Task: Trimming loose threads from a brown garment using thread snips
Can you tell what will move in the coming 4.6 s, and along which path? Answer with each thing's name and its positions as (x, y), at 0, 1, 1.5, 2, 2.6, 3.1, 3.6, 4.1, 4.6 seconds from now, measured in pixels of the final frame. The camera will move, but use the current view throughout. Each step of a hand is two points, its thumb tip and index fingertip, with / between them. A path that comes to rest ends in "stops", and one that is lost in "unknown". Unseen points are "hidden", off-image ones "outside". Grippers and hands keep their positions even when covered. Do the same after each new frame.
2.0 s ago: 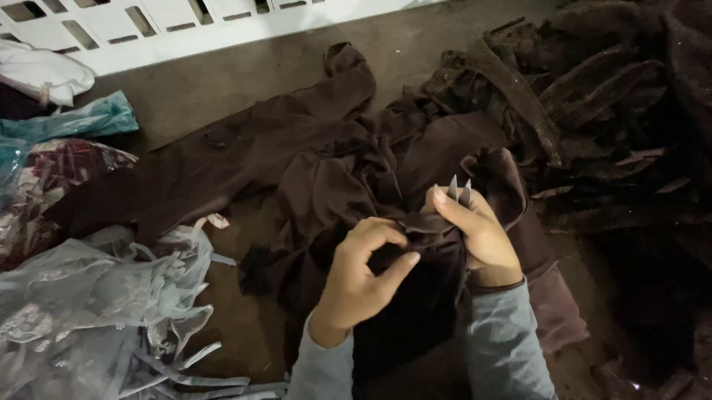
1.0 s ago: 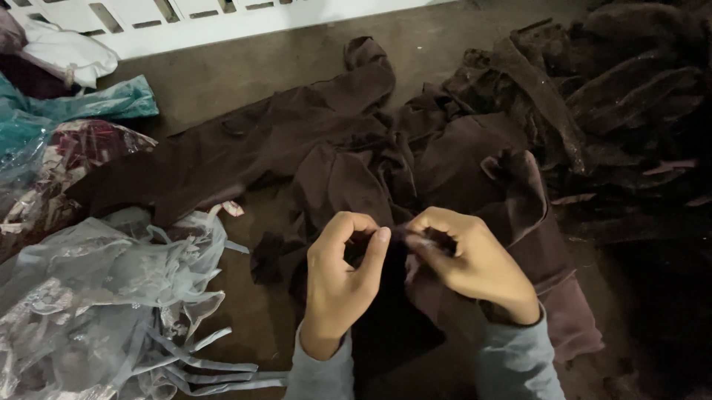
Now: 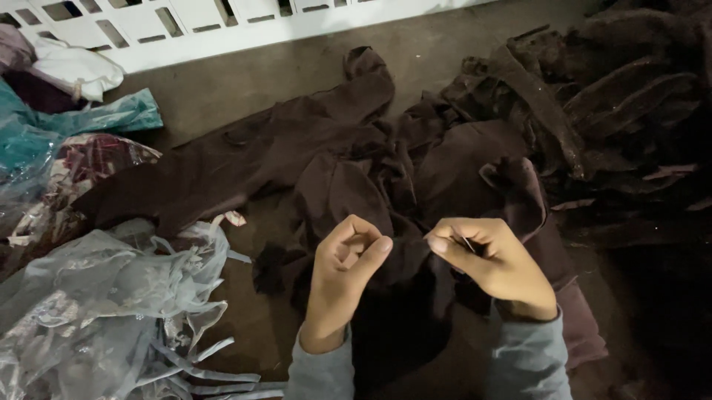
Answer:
brown garment: (403, 211) (379, 210) (392, 209) (377, 212) (379, 222) (382, 228) (386, 224) (377, 226) (376, 225)
blue-handled thread snips: (467, 243) (473, 234) (457, 208) (463, 245) (467, 234) (483, 213) (487, 197) (474, 242) (452, 262)
left hand: (390, 239)/(380, 254) (407, 259)/(404, 261) (406, 244)/(392, 228) (396, 259)/(394, 247) (380, 238)/(378, 231) (361, 224)/(363, 217) (407, 256)/(403, 269) (378, 230)/(358, 259) (371, 224)/(347, 260)
right hand: (430, 239)/(443, 264) (436, 262)/(430, 200) (459, 210)/(440, 181) (444, 257)/(454, 224) (424, 241)/(422, 224) (454, 216)/(453, 229) (455, 195)/(452, 209) (434, 241)/(437, 234) (397, 274)/(417, 271)

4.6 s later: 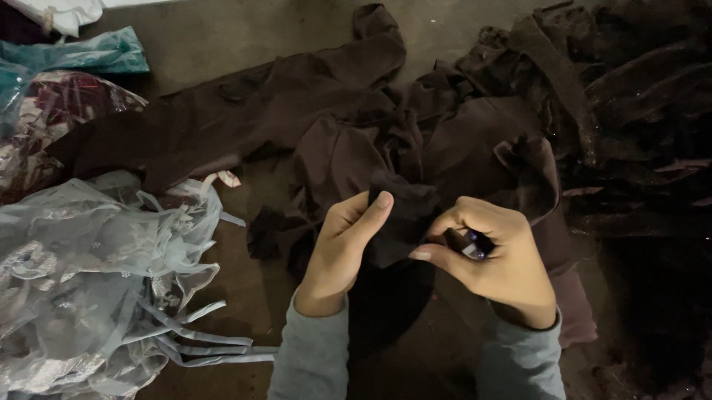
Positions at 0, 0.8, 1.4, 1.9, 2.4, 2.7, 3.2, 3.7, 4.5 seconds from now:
brown garment: (409, 194) (414, 191) (410, 183) (410, 183) (418, 201) (423, 205) (432, 202) stops
blue-handled thread snips: (472, 241) (538, 212) (547, 200) (505, 209) (550, 207) (628, 194) (621, 199) (636, 194) (564, 175)
left hand: (389, 196)/(361, 232) (395, 206)/(365, 239) (436, 264)/(448, 252) (406, 254)/(427, 193) (390, 226)/(393, 203) (361, 219)/(364, 209) (338, 199)/(343, 189) (346, 215)/(344, 212) (377, 215)/(388, 221)
right hand: (411, 250)/(434, 248) (478, 204)/(476, 203) (511, 193)/(493, 190) (468, 202)/(442, 175) (500, 193)/(501, 204) (577, 178)/(578, 186) (564, 178)/(569, 171) (584, 168)/(580, 174) (517, 161)/(511, 167)

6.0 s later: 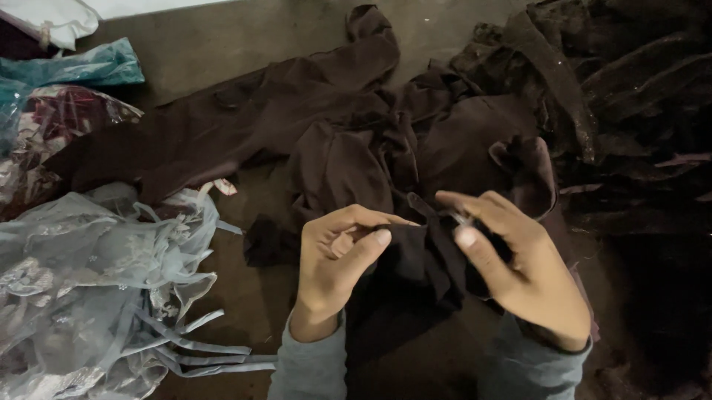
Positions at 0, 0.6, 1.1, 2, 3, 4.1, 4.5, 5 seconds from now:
blue-handled thread snips: (467, 224) (446, 246) (462, 224) (479, 223) (453, 236) stops
left hand: (388, 230)/(402, 232) (394, 236)/(409, 233) (387, 229)/(404, 227) (380, 214)/(377, 210) (402, 236)/(390, 206) (403, 237)/(395, 213) (409, 242)/(404, 217) (410, 242)/(404, 216)
right hand: (455, 230)/(438, 190) (414, 257)/(429, 233) (422, 247)/(430, 208) (448, 229)/(444, 183) (419, 249)/(444, 226) (419, 252)/(445, 230) (415, 252)/(444, 232) (417, 254)/(449, 229)

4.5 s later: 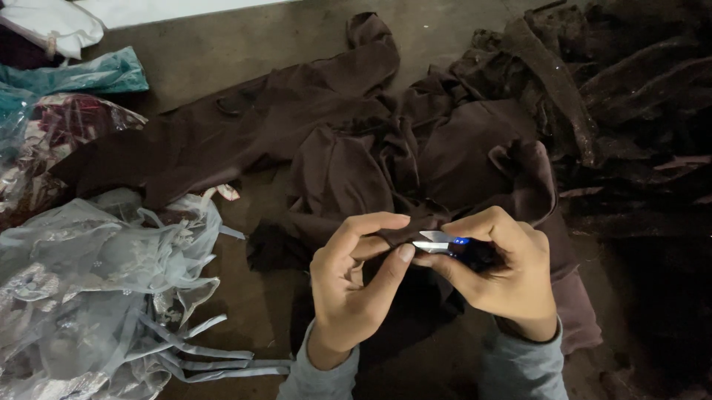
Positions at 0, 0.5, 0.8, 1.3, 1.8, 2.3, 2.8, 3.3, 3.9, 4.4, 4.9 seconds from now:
blue-handled thread snips: (454, 244) (454, 244) (455, 245) (453, 246) (483, 235) (478, 247) (462, 245) (460, 245) (483, 228) (486, 248) (470, 245)
left hand: (410, 247)/(405, 223) (411, 247)/(405, 222) (410, 248)/(406, 224) (410, 249)/(404, 223) (388, 235)/(383, 217) (391, 243)/(386, 226) (402, 250)/(399, 229) (405, 250)/(400, 226) (393, 245)/(389, 223) (404, 239)/(402, 221) (410, 241)/(408, 216)
right hand: (416, 257)/(444, 237) (419, 260)/(449, 235) (416, 260)/(448, 239) (422, 257)/(448, 243) (447, 254)/(468, 220) (443, 263)/(463, 231) (428, 257)/(450, 237) (427, 256)/(450, 238) (443, 243)/(473, 215) (430, 230)/(439, 235) (420, 235)/(418, 209)

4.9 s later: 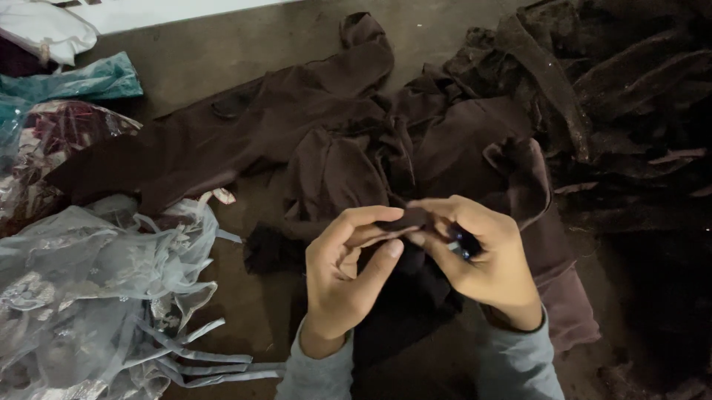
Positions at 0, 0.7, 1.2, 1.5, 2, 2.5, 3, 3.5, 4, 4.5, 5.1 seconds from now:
blue-handled thread snips: (462, 243) (474, 222) (456, 208) (469, 219) (469, 230) (449, 227) (450, 210) (450, 214) (450, 217) (457, 224) (462, 221)
left hand: (401, 241)/(399, 216) (384, 230)/(391, 234) (384, 223)/(383, 205) (380, 225)/(380, 193) (397, 239)/(397, 211) (381, 235)/(378, 207) (388, 238)/(391, 208) (408, 241)/(414, 236) (412, 245)/(410, 246) (403, 238)/(406, 239) (403, 240)/(406, 240)
right hand: (412, 234)/(410, 208) (438, 213)/(432, 227) (431, 209)/(437, 160) (441, 227)/(444, 180) (422, 230)/(427, 235) (404, 239)/(404, 229) (421, 222)/(426, 230) (416, 222)/(413, 228) (413, 233)/(406, 211) (411, 244)/(415, 236) (418, 231)/(423, 237)

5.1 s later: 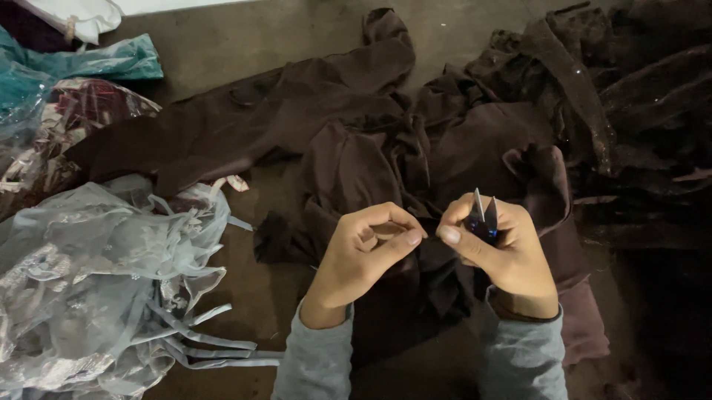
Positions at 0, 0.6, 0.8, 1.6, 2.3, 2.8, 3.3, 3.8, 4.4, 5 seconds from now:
blue-handled thread snips: (484, 222) (481, 240) (475, 256) (456, 274) (456, 276) (455, 277) (460, 278) (455, 273) (474, 248) (481, 211)
left hand: (422, 237)/(425, 237) (413, 231)/(421, 232) (417, 242)/(425, 240) (443, 256)/(451, 260) (438, 261)/(454, 263) (424, 263)/(441, 263) (432, 265)/(452, 266) (425, 255)/(440, 259) (363, 192)/(366, 165) (427, 234)/(436, 240)
right hand: (438, 229)/(442, 235) (492, 212)/(434, 224) (480, 236)/(444, 258) (442, 283)/(463, 298) (452, 287)/(440, 296) (440, 292)/(432, 302) (449, 296)/(429, 296) (436, 290)/(437, 294) (427, 257)/(435, 252) (448, 212)/(452, 222)

